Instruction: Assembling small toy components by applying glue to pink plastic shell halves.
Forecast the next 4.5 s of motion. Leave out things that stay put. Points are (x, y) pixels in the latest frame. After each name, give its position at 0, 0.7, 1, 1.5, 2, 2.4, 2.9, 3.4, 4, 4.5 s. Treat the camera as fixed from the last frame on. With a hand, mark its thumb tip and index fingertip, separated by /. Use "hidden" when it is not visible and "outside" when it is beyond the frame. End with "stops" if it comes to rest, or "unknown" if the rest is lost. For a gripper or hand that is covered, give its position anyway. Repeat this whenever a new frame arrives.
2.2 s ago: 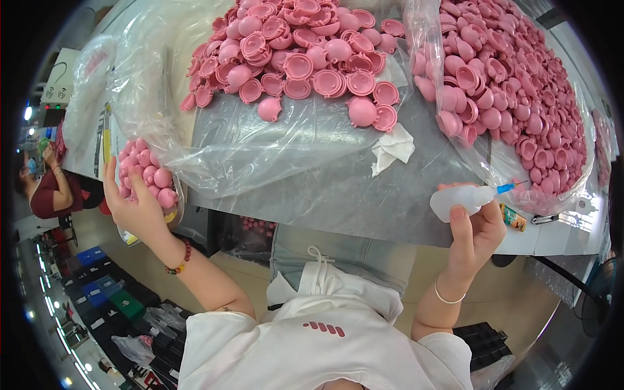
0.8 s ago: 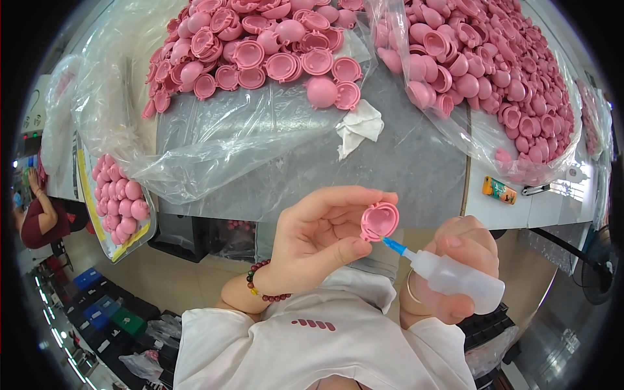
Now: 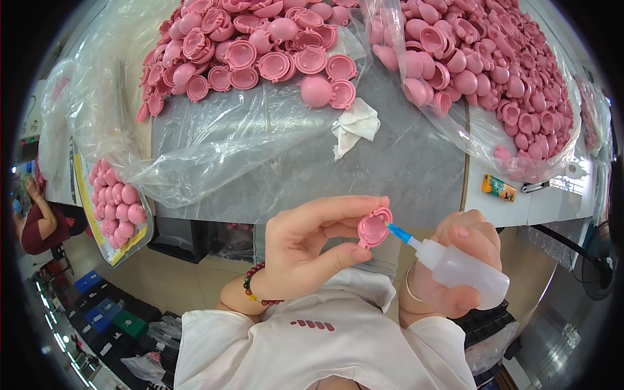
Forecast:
glue bottle with blue nozzle: (460, 272) (420, 113) (417, 115) (417, 115) (417, 115) (417, 115) (417, 115) (417, 115) (417, 115) (442, 164)
pink shell half with rim: (374, 227) (284, 256) (276, 232) (290, 256) (328, 255) (322, 246) (366, 226) (380, 227) (343, 243) (205, 253)
pink domed shell half: hidden hidden hidden hidden hidden (415, 198) (403, 237) (386, 232) (342, 244) (199, 256)
left hand: (366, 257)/(373, 204) (293, 269)/(294, 222) (283, 222)/(300, 198) (296, 272)/(300, 209) (325, 283)/(342, 231) (314, 277)/(328, 215) (359, 252)/(359, 206) (376, 261)/(381, 209) (318, 265)/(356, 221) (175, 249)/(183, 212)
right hand: (465, 329)/(458, 230) (415, 132)/(441, 105) (420, 137)/(451, 110) (390, 281)/(395, 281) (512, 122)/(525, 116) (421, 208)/(433, 179) (401, 236)/(407, 208) (377, 252)/(394, 219) (406, 141)/(436, 107) (433, 169)/(454, 142)

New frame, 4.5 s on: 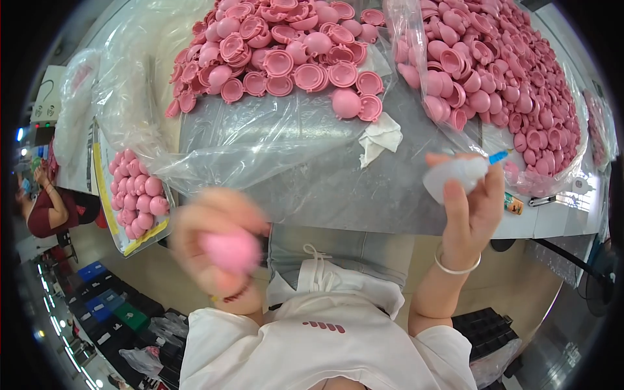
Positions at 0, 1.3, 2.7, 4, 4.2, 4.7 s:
glue bottle with blue nozzle: (456, 175) (452, 211) (456, 221) (450, 219) (449, 220) (430, 241)
pink shell half with rim: hidden hidden hidden (292, 127) (289, 130) (380, 240)
pile of pink shell halves: (278, 54) (278, 54) (279, 58) (293, 84) stops
left hand: (208, 242)/(215, 207) (136, 191)/(127, 176) (207, 73)/(191, 59) (322, 76)/(312, 58) (312, 108)/(311, 86) (381, 275)/(379, 211)
right hand: (447, 180)/(467, 155) (459, 220)/(451, 183) (462, 234)/(452, 196) (456, 233)/(449, 196) (457, 234)/(447, 195) (441, 261)/(423, 210)

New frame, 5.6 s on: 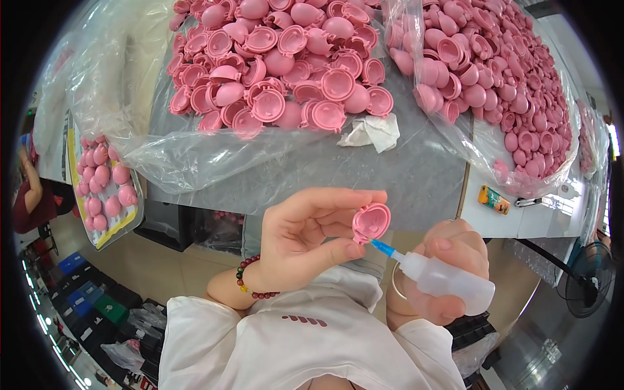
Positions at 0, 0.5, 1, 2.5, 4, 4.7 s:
glue bottle with blue nozzle: (445, 279) (456, 275) (446, 274) (421, 146) (423, 146) (442, 169)
pink shell half with rim: (371, 222) (371, 227) (361, 219) (360, 227) (342, 230) (339, 242)
pink domed shell half: hidden hidden hidden (413, 187) (341, 230) (338, 242)
left hand: (356, 252)/(364, 195) (364, 267)/(363, 205) (356, 242)/(355, 207) (350, 267)/(350, 199) (316, 247)/(357, 204) (319, 273)/(355, 221)
right hand: (446, 335)/(441, 241) (462, 328)/(452, 233) (453, 330)/(454, 231) (422, 208)/(433, 177) (409, 164)/(436, 137) (430, 174)/(444, 161)

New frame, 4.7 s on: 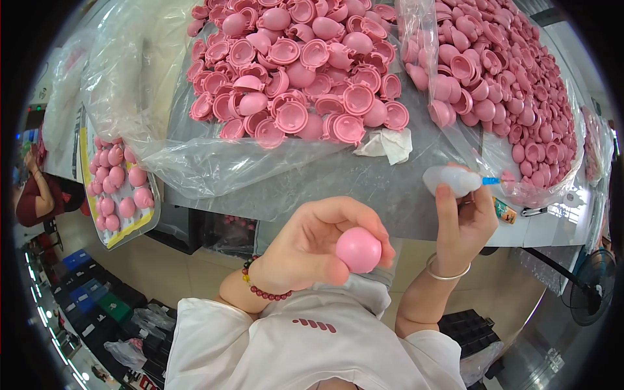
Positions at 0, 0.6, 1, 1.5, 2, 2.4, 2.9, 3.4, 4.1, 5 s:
glue bottle with blue nozzle: (452, 180) (450, 174) (431, 158) (420, 151) (423, 148) (422, 145) (429, 151) (447, 167) (440, 170) (421, 148)
pink shell half with rim: (358, 250) (288, 245) hidden hidden hidden hidden hidden hidden hidden hidden
pink domed shell half: (358, 250) (288, 245) hidden hidden hidden hidden hidden hidden hidden hidden
left hand: (341, 278)/(373, 230) (296, 267)/(276, 209) (110, 172)/(101, 161) (423, 315)/(440, 274) (410, 313)/(426, 300) (400, 315)/(401, 312) (432, 296)/(438, 272) (427, 305)/(432, 289) (435, 305)/(443, 288) (412, 302)/(436, 306)
right hand: (442, 185)/(455, 173) (438, 183)/(453, 173) (432, 175)/(450, 163) (422, 178)/(440, 170) (422, 177)/(438, 178) (419, 175)/(434, 176) (422, 184)/(429, 176) (426, 191)/(431, 184) (422, 189)/(427, 182) (419, 176)/(439, 162)

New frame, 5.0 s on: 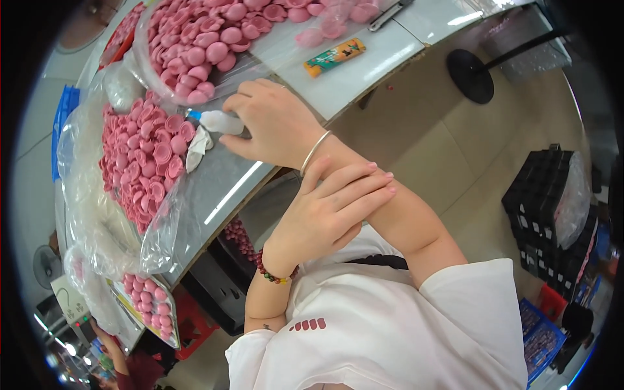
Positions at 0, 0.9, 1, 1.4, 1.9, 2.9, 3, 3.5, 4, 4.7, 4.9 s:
glue bottle with blue nozzle: (220, 122) (228, 123) (226, 123) (237, 118) (214, 104) (193, 110) (198, 106) (196, 108) (185, 129) (184, 135) (182, 136)
pink shell half with rim: hidden (174, 169) (174, 169) (174, 169) (174, 169) (174, 169) (174, 169) (174, 171) (188, 170) (195, 161) (194, 161)
left hand: (363, 211)/(386, 193) (381, 196)/(385, 179) (382, 197)/(383, 181) (392, 190)/(389, 174) (390, 176)/(386, 169) (397, 182)/(393, 166) (395, 215)/(395, 200) (189, 180)/(170, 179) (204, 184)/(185, 151) stops
right hand: (232, 135)/(235, 112) (234, 133)/(227, 106) (234, 132)/(227, 107) (242, 128)/(239, 109) (217, 117)/(214, 106) (189, 119)/(200, 106) (195, 111)/(206, 99) (192, 109)/(209, 106) (176, 119)/(203, 128) (193, 173)/(199, 125) (191, 176)/(198, 126)

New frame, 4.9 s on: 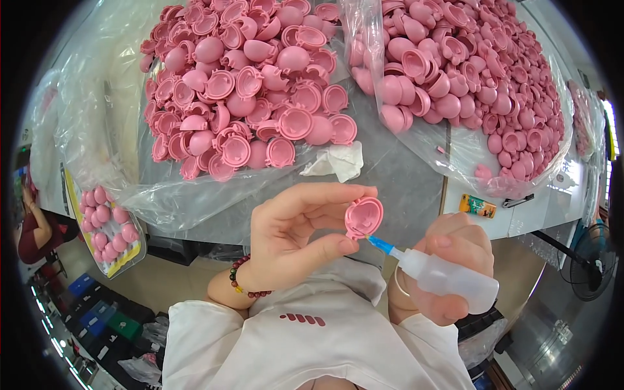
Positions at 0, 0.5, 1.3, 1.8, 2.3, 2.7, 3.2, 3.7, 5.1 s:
glue bottle with blue nozzle: (448, 277) (449, 272) (455, 224) (379, 163) (379, 163) (379, 163) (379, 163) (379, 163) (408, 201)
pink shell half with rim: (364, 216) (366, 222) (338, 229) (318, 226) (338, 223) (347, 226) (351, 237) (357, 229) (306, 226)
pink domed shell half: hidden hidden hidden hidden (411, 223) (425, 206) (397, 202) (409, 228) (307, 226)
left hand: (356, 255)/(353, 189) (357, 264)/(356, 199) (337, 261)/(324, 213) (285, 262)/(300, 182) (319, 255)/(329, 181) (331, 265)/(335, 189) (325, 256)/(351, 191) (347, 265)/(347, 204) (250, 226)/(332, 208)
right hand: (437, 334)/(435, 241) (449, 331)/(440, 232) (448, 255)/(457, 191) (495, 156)/(519, 142) (418, 232)/(414, 204) (423, 217)/(425, 192) (402, 219)/(406, 201) (400, 239)/(420, 210) (398, 209)/(413, 187)

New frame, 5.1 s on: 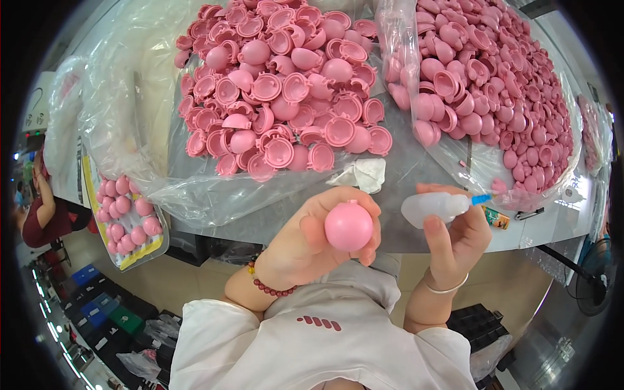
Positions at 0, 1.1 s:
glue bottle with blue nozzle: (435, 208) (453, 218)
pink shell half with rim: (348, 226) (125, 202)
pink domed shell half: (348, 226) (125, 202)
left hand: (297, 222)/(369, 211) (136, 210)/(117, 193)
right hand: (424, 216)/(438, 196) (452, 232)/(459, 201)

